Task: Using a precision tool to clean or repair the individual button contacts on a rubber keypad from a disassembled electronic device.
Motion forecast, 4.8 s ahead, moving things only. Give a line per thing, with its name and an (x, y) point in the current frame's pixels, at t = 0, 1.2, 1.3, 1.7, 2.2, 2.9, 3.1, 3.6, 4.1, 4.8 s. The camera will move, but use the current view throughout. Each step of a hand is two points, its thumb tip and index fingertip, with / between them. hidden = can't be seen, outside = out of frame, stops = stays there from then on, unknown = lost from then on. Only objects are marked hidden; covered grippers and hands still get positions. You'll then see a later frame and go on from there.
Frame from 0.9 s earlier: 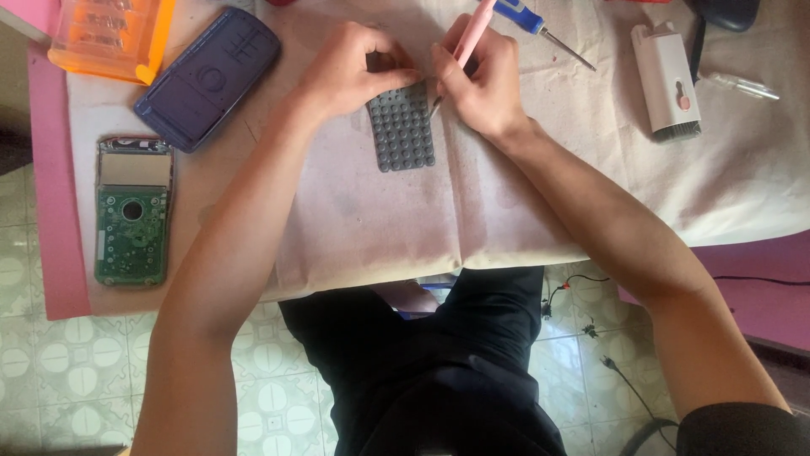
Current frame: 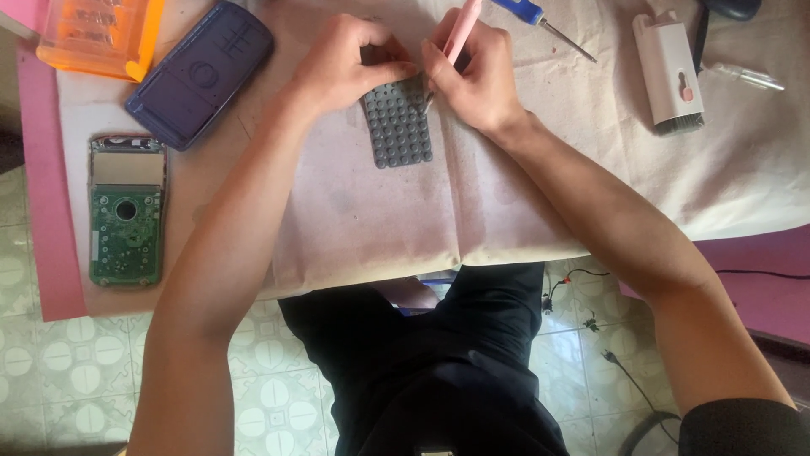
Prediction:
right hand: (424, 42)/(433, 61) (424, 44)/(433, 65) (421, 45)/(432, 65) (421, 45)/(429, 66) (421, 44)/(430, 66) (422, 43)/(431, 64) (421, 43)/(430, 63) (415, 45)/(426, 66) (413, 51)/(426, 78) (416, 48)/(428, 82)

